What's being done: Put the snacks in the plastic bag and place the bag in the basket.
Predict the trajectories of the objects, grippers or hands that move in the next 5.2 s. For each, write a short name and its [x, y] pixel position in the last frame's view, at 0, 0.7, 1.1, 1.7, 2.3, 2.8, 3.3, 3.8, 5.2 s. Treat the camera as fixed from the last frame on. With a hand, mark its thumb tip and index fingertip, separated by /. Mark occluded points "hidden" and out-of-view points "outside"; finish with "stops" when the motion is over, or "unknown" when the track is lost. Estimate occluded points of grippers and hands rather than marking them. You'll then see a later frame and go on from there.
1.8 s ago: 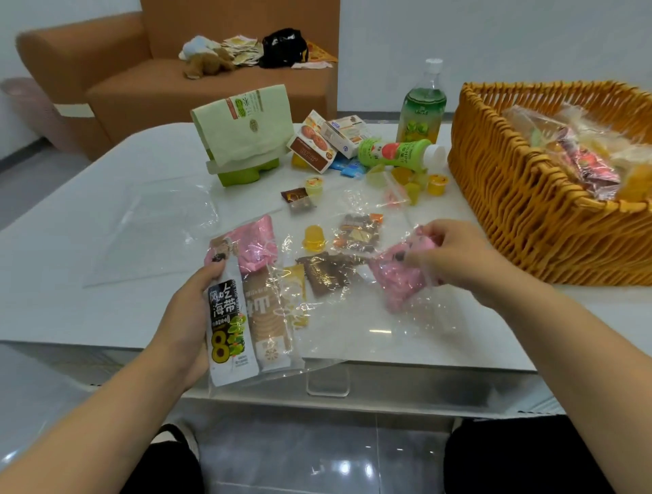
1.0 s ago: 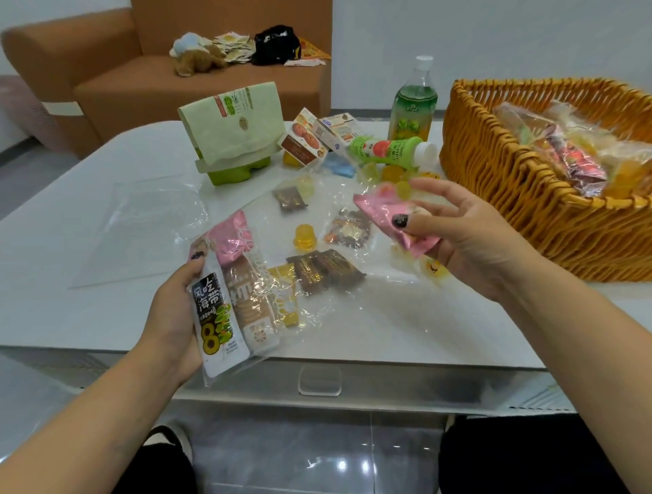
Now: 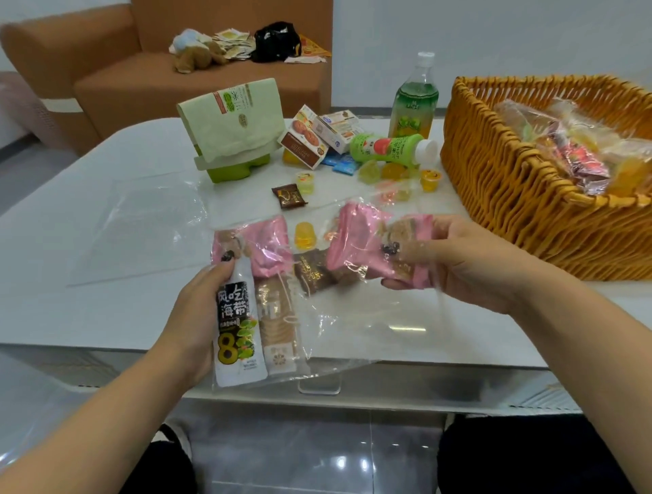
clear plastic bag with snacks: [316, 290] [358, 329] [352, 319] [375, 349] [372, 330] [264, 255] [238, 242] [251, 245] [302, 268]
pink snack packet: [379, 245] hidden hidden [328, 285] [305, 272] [185, 247] [163, 232] [167, 229] [235, 234]
brown and orange clear snack packet: [345, 225] [345, 225] [345, 225] [345, 225] [345, 225] [345, 225] [327, 221] [316, 171] [301, 270]
left hand: [236, 262]/[254, 271] [290, 271]/[298, 258] [280, 271]/[292, 259] [312, 264]/[307, 238] [300, 284]/[311, 268] [187, 246]/[207, 250] [165, 237]/[186, 242] [168, 233]/[191, 238] [234, 246]/[261, 260]

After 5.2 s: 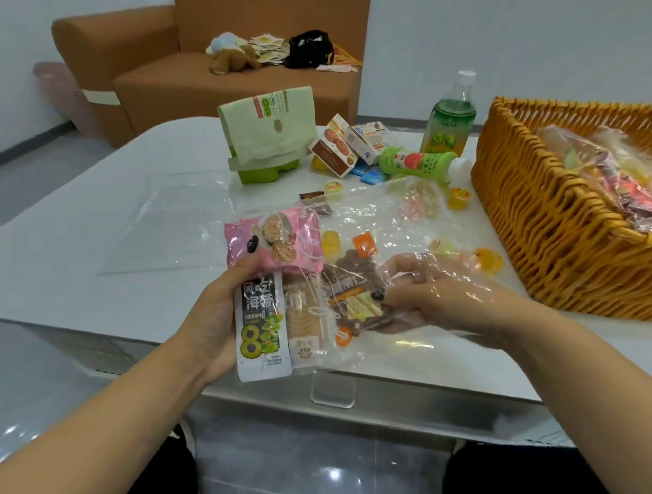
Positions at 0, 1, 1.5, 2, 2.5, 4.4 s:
clear plastic bag with snacks: [336, 280] [320, 284] [209, 226] [219, 233] [266, 260] [365, 325]
pink snack packet: [273, 240] [249, 242] [135, 200] [138, 205] [206, 221] [314, 271]
brown and orange clear snack packet: [357, 290] [329, 296] [228, 239] [232, 246] [281, 278] [372, 310]
dark brown snack packet: hidden hidden [375, 291] [376, 285] [393, 223] [329, 355]
left hand: [272, 253]/[295, 268] [235, 260]/[278, 251] [127, 212]/[170, 197] [129, 216]/[169, 210] [185, 230]/[226, 224] [308, 286]/[325, 286]
right hand: [382, 304]/[375, 293] [351, 303]/[351, 314] [351, 277]/[371, 272] [348, 281]/[361, 263] [396, 226]/[377, 208] [349, 332]/[339, 339]

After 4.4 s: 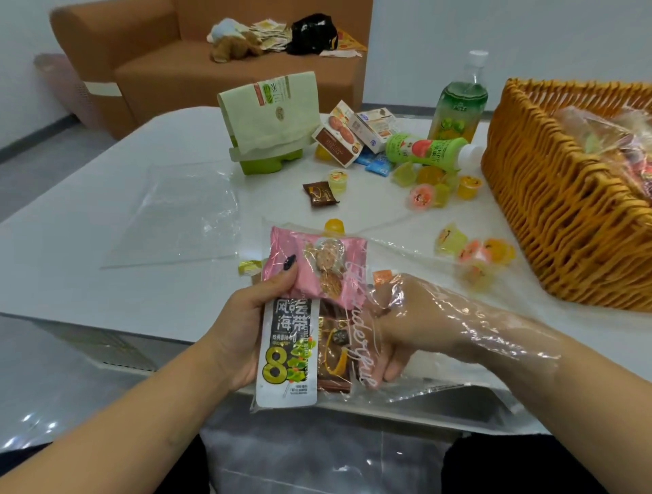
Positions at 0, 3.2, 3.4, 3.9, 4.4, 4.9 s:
clear plastic bag with snacks: [372, 321] [415, 304] [359, 236] [239, 183] [250, 212] [297, 243]
pink snack packet: [318, 265] [365, 252] [306, 207] [174, 167] [185, 186] [238, 209]
brown and orange clear snack packet: [379, 306] [430, 322] [377, 258] [266, 203] [274, 233] [312, 260]
dark brown snack packet: [334, 351] [374, 324] [327, 268] [224, 208] [232, 241] [264, 273]
dark brown snack packet: hidden [428, 257] [366, 202] [230, 162] [244, 184] [294, 209]
green-edged brown snack packet: [250, 268] [250, 268] [250, 268] [250, 268] [296, 291] [408, 210]
left hand: [312, 280]/[330, 280] [348, 255]/[374, 273] [289, 210]/[316, 218] [167, 170]/[206, 165] [179, 187]/[217, 186] [219, 213]/[257, 213]
right hand: [355, 327]/[345, 334] [442, 254]/[448, 276] [484, 193]/[472, 205] [279, 271]/[296, 270] [308, 278]/[312, 276] [426, 218]/[428, 208]

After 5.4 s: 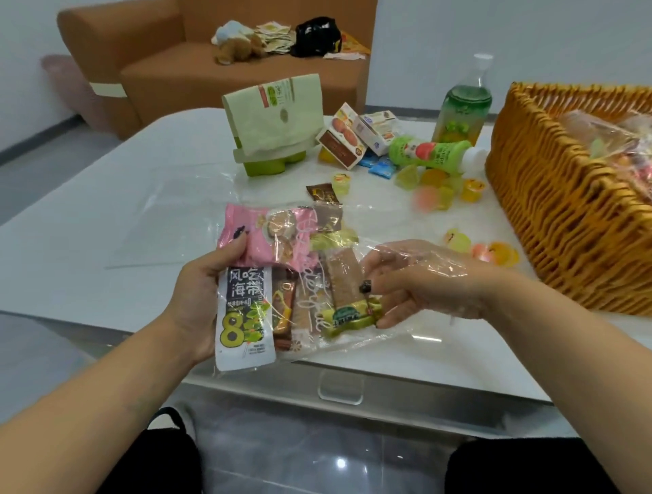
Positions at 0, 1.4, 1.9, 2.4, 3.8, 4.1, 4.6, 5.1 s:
clear plastic bag with snacks: [321, 280] [270, 217] [241, 199] [291, 236] [267, 275] [240, 250] [217, 230] [231, 230]
pink snack packet: [270, 235] [198, 188] [167, 169] [224, 203] [217, 238] [180, 223] [160, 207] [173, 200]
dark brown snack packet: [284, 304] [238, 259] [213, 243] [253, 277] [237, 310] [211, 287] [200, 270] [212, 268]
dark brown snack packet: [327, 219] [258, 163] [230, 141] [286, 183] [276, 222] [237, 203] [214, 186] [230, 177]
green-edged brown snack packet: [345, 282] [293, 221] [274, 205] [309, 247] hidden [289, 293] [273, 268] [286, 275]
yellow and blue snack packet: [300, 313] [300, 313] [310, 297] [423, 186] [272, 286] [239, 248] [208, 220] [156, 218]
small dark brown sachet: [323, 195] [323, 195] [323, 195] [323, 195] [323, 195] [323, 195] [321, 195] [372, 175]
left hand: [254, 248]/[282, 248] [180, 202]/[219, 205] [145, 185]/[194, 171] [207, 222]/[238, 215] [195, 259]/[235, 251] [161, 233]/[200, 226] [142, 223]/[185, 211] [160, 210]/[201, 205]
right hand: [366, 291]/[359, 282] [403, 176]/[396, 188] [317, 312]/[335, 276] [443, 198]/[433, 193] [298, 281]/[326, 284] [348, 204]/[345, 210] [324, 186]/[343, 194] [370, 171]/[373, 167]

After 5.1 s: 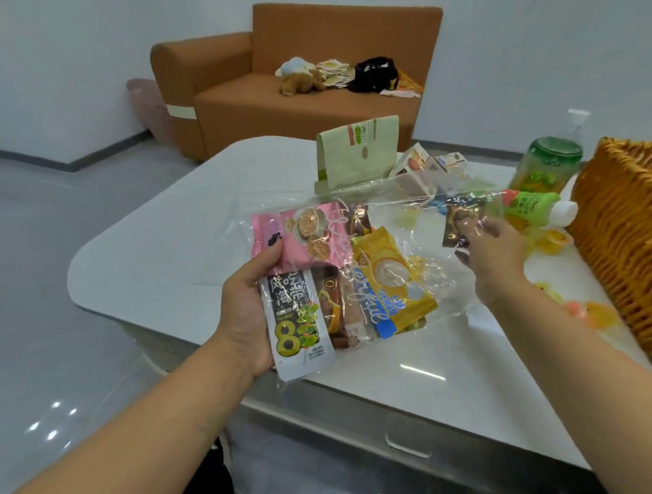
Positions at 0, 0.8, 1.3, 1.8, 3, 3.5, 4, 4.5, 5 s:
clear plastic bag with snacks: [351, 270] [486, 362] [479, 369] [468, 341] [458, 299] [448, 290] [443, 302] [474, 299] [484, 318]
pink snack packet: [302, 236] [424, 307] [426, 316] [403, 294] hidden hidden [524, 324] [546, 366] [544, 393]
dark brown snack packet: [330, 306] [445, 402] [448, 404] [434, 378] hidden hidden hidden hidden hidden
dark brown snack packet: [357, 220] [490, 298] [477, 295] [449, 267] hidden hidden hidden hidden hidden
green-edged brown snack packet: [413, 324] [492, 403] [550, 460] [545, 411] hidden hidden hidden hidden hidden
yellow and blue snack packet: [390, 282] [603, 423] [595, 426] [584, 384] [539, 305] [511, 304] [464, 276] [502, 270] [531, 295]
small dark brown sachet: [465, 221] [552, 317] [500, 300] [457, 287] hidden hidden [511, 276] [530, 317] [548, 346]
left hand: [289, 245]/[325, 244] [426, 322]/[436, 320] [430, 328]/[435, 326] [391, 298]/[432, 306] [468, 337]/[428, 247] [487, 364]/[438, 273] [413, 351]/[431, 267] [457, 305]/[443, 256] [442, 294]/[454, 242]
right hand: [462, 217]/[465, 213] [607, 354]/[527, 319] unknown

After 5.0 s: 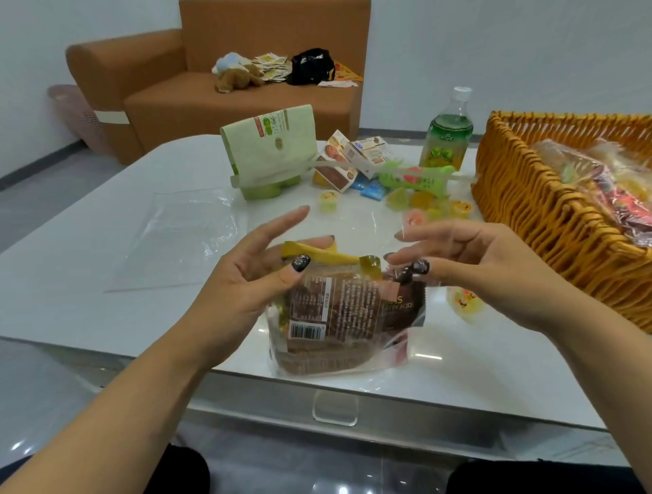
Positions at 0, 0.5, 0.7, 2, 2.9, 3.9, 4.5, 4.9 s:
clear plastic bag with snacks: [346, 285] [347, 295] [349, 302] [354, 324] [353, 350] [363, 364] [350, 368] [357, 371]
pink snack packet: [395, 344] [403, 351] [399, 358] [410, 368] [414, 369] [416, 397] [384, 388] [388, 386]
yellow and blue snack packet: [318, 254] [316, 266] [318, 269] hidden hidden hidden hidden hidden
small dark brown sachet: [405, 303] [408, 311] [407, 309] [406, 304] [399, 321] hidden hidden hidden
left hand: [304, 268]/[315, 218] [305, 274]/[330, 262] [309, 267]/[331, 267] [275, 260]/[296, 253] [290, 311]/[291, 292] [338, 339]/[348, 314] [317, 419]/[338, 315] [312, 410]/[325, 312]
right hand: [420, 267]/[399, 235] [404, 278]/[386, 259] [407, 271]/[390, 260] [433, 257]/[404, 256] [399, 296]/[398, 283] [401, 333]/[357, 304] [346, 378]/[401, 314] [348, 385]/[397, 342]

